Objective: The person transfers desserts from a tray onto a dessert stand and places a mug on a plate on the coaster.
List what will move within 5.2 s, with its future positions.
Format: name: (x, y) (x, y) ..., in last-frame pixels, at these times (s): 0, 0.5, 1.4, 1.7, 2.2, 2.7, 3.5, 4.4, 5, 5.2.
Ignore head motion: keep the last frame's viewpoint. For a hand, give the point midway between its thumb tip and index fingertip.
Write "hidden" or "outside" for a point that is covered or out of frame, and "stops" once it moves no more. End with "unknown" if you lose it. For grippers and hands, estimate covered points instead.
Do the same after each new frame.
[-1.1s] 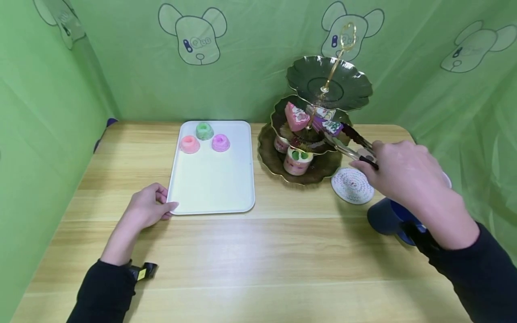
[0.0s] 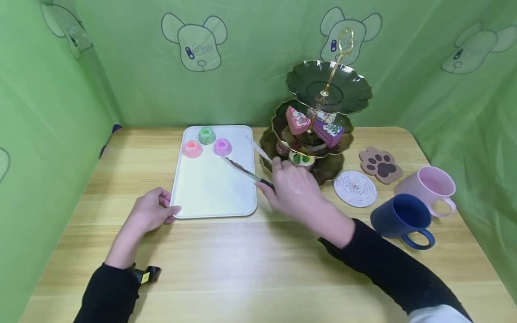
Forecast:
metal tongs with black handle: (258, 169) (240, 163) (237, 160) (245, 163) (288, 159) (361, 134) (371, 95) (401, 107) (274, 187) (254, 178)
purple round dessert: (223, 147) (223, 147) (222, 148) (226, 151) (255, 131) (320, 96) (342, 75) stops
right hand: (268, 170) (250, 169) (247, 170) (255, 173) (298, 169) (372, 154) (390, 117) (413, 131) (283, 191) (263, 181)

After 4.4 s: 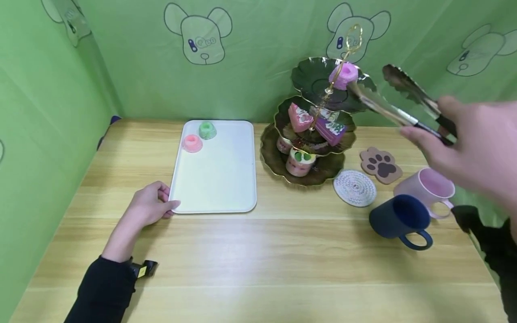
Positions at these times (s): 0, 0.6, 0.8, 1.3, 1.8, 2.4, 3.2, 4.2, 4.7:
metal tongs with black handle: (408, 108) (276, 185) (255, 175) (237, 160) (221, 141) (219, 137) (235, 147) (346, 96) (342, 97)
green round dessert: (208, 130) (208, 130) (208, 130) (208, 130) (208, 130) (206, 129) (212, 133) (315, 73) (311, 77)
right hand: (420, 132) (285, 189) (264, 179) (245, 167) (230, 150) (227, 146) (245, 155) (354, 104) (351, 101)

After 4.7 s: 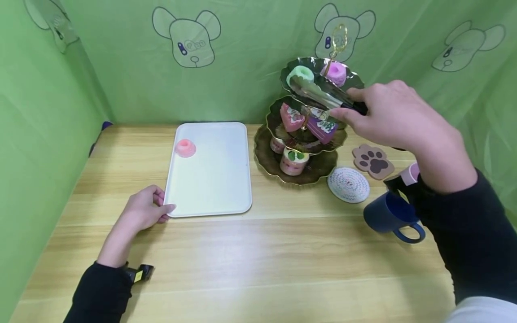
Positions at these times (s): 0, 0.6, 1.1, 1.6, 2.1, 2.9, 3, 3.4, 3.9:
metal tongs with black handle: (331, 96) (328, 91) (250, 165) (220, 171) (205, 161) (205, 154) (209, 155) (225, 155) (257, 156)
pink round dessert: (186, 148) (186, 148) (186, 148) (186, 148) (186, 148) (188, 145) (191, 145) (202, 144) (222, 140)
right hand: (340, 100) (337, 111) (259, 165) (230, 179) (216, 169) (216, 163) (219, 164) (234, 164) (269, 169)

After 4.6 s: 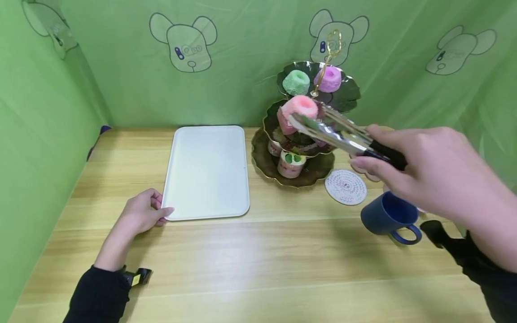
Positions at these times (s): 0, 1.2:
metal tongs with black handle: (346, 136) (366, 104)
pink round dessert: (300, 110) (324, 95)
right hand: (358, 149) (381, 109)

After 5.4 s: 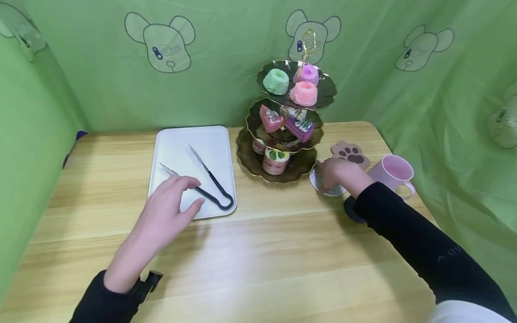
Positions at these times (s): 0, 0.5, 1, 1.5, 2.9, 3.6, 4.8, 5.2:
round white woven coaster: (327, 180) (326, 190) (287, 201) (259, 226) (260, 238) stops
dark blue mug: (354, 210) (354, 210) (354, 210) (354, 210) (354, 210) (354, 210) (291, 206) (262, 220)
left hand: (203, 192) (217, 198) (235, 200) (239, 221) (237, 234) (183, 209) (163, 180) unknown
right hand: (321, 177) (321, 180) (294, 191) (274, 215) (287, 215) (414, 215) (313, 229) (288, 239)

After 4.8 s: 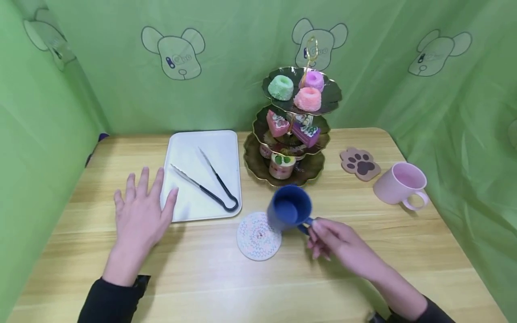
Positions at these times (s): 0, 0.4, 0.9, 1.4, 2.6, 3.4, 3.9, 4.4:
dark blue mug: (288, 209) (262, 222) stops
brown paw-shaped coaster: (360, 163) (360, 163) (360, 163) (360, 163) (352, 165) (329, 215) (318, 225) (318, 226)
right hand: (314, 234) (289, 243) (287, 244) (334, 175) (355, 162) (342, 205) (339, 214) unknown

